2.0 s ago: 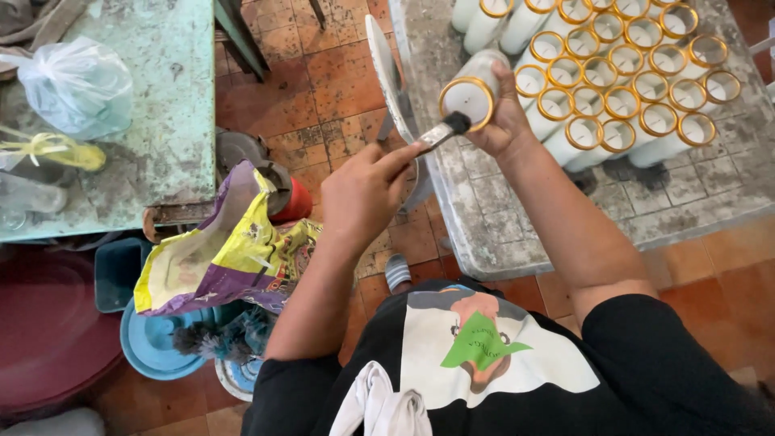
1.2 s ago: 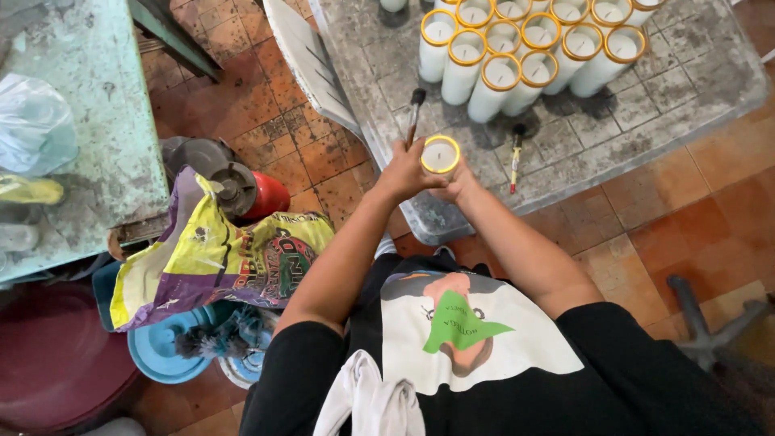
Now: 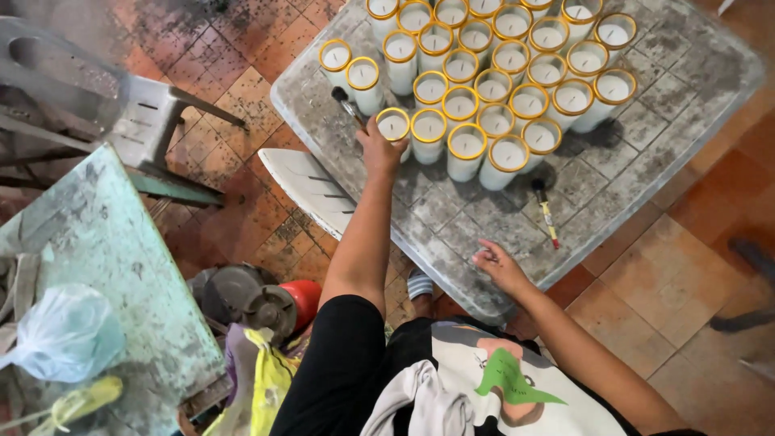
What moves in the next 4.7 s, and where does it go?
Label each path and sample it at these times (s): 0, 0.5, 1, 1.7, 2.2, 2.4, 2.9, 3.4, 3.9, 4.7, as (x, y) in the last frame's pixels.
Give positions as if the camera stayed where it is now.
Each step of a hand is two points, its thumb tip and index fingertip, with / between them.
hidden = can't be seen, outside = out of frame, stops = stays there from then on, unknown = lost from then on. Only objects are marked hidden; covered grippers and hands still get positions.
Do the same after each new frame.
black-bristled brush with metal ferrule: (352, 113) (368, 78) (356, 48) (377, 176) (370, 272) (358, 317) (359, 347) (384, 309) (382, 306) (334, 347)
white glass candle with gold rim: (394, 132) (401, 110) stops
white glass candle with gold rim: (366, 86) (366, 86) (373, 83) (403, 191) (387, 201) (372, 243) (401, 200) (400, 213) (407, 226) (350, 276)
left hand: (409, 143)/(374, 117) (409, 124)/(385, 84) (372, 98)/(364, 78) (397, 210)/(394, 207) (374, 303)/(355, 282) (354, 345)/(340, 316) (367, 388)/(353, 363) (395, 343)/(391, 311) (385, 334)/(382, 308) (346, 388)/(335, 359)
right hand: (473, 259)/(481, 239) (443, 245)/(454, 228) (444, 249)/(453, 233) (426, 163)/(388, 195) (387, 274)/(379, 215) (379, 316)/(361, 267) (409, 207)/(382, 216) (403, 224)/(384, 228) (405, 241)/(384, 234) (354, 336)/(331, 274)

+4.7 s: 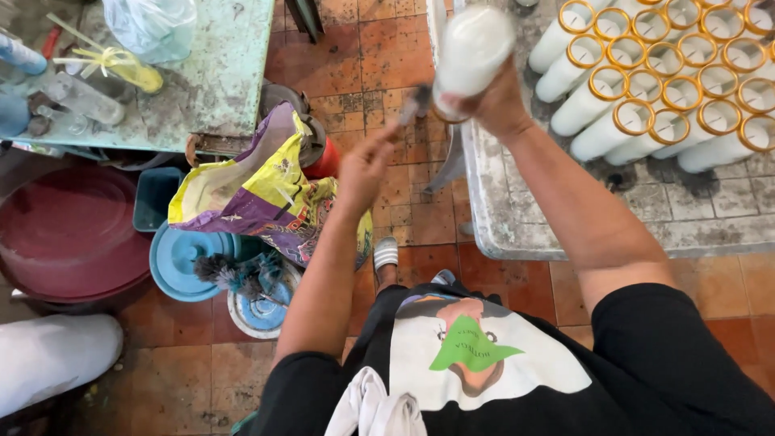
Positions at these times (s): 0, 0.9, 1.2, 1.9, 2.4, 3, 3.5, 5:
black-bristled brush with metal ferrule: (406, 114) (485, 105) (432, 111) (477, 84) (528, 46) outside (494, 14) outside
white glass candle with gold rim: (470, 61) (511, 86) (540, 80) (515, 129) (515, 103) (530, 21) (553, 16) (553, 16)
white glass candle with gold rim: outside outside outside outside outside outside outside (500, 39)
left hand: (390, 152)/(395, 129) (479, 134)/(486, 113) (417, 136)/(438, 121) (486, 156)/(488, 97) (519, 117)/(528, 67) (543, 37)/outside (516, 40)/(506, 12) (530, 32)/outside
right hand: (446, 97)/(474, 28) (538, 60)/(502, 70) (543, 72)/(534, 66) (560, 108)/(515, 110) (547, 101)/(503, 102) (540, 136)/(529, 141) (541, 34)/outside (545, 36)/(505, 40)

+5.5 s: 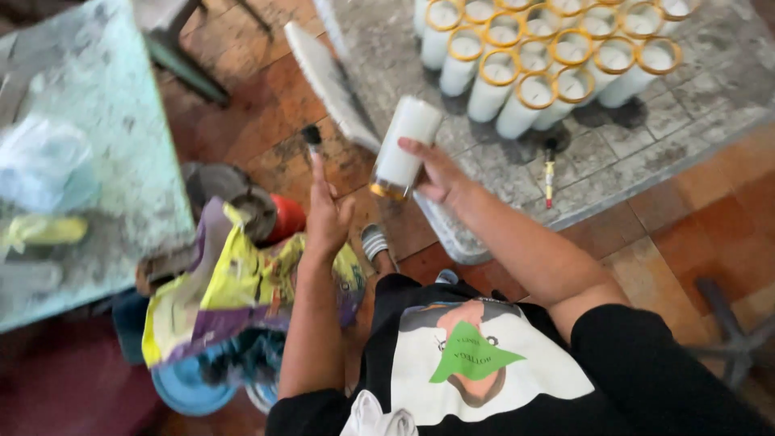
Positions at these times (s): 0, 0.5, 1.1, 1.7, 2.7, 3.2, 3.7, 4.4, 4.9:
black-bristled brush with metal ferrule: (316, 155) (304, 211) (302, 224) (298, 200) (306, 235) (322, 200) (334, 194) (353, 166) (415, 54)
white glass candle with gold rim: (406, 148) (330, 124) (353, 121) (347, 142) (356, 106) (369, 124) (388, 126) (413, 166) (450, 119)
left hand: (354, 202)/(321, 154) (293, 245)/(281, 222) (299, 272)/(291, 244) (302, 238)/(296, 213) (275, 256)/(289, 253) (325, 234)/(331, 203) (335, 226)/(336, 206) (429, 221)/(379, 168) (458, 136)/(440, 79)
right hand: (399, 141)/(394, 134) (312, 187)/(313, 117) (349, 106)/(321, 126) (331, 140)/(314, 151) (327, 131)/(338, 100) (362, 112)/(339, 131) (384, 120)/(366, 127) (444, 144)/(402, 163) (493, 102)/(435, 128)

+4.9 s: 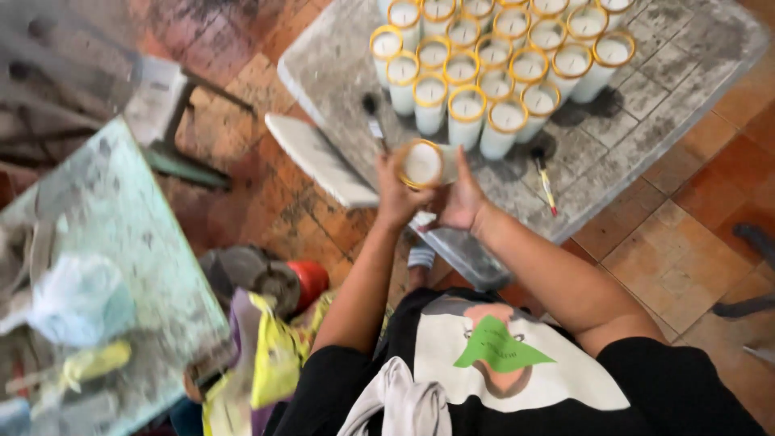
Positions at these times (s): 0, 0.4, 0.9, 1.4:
black-bristled brush with metal ferrule: (377, 128) (278, 29) outside (347, 6)
white glass candle with gold rim: (429, 165) (317, 42) (370, 18) (374, 18)
left hand: (438, 187)/(405, 143) (346, 47)/(308, 31) (386, 25)/(360, 14) (365, 40)/(364, 13)
right hand: (460, 149)/(415, 182) (509, 195)/(519, 190) (541, 218)/(556, 214) (530, 191)/(550, 182)

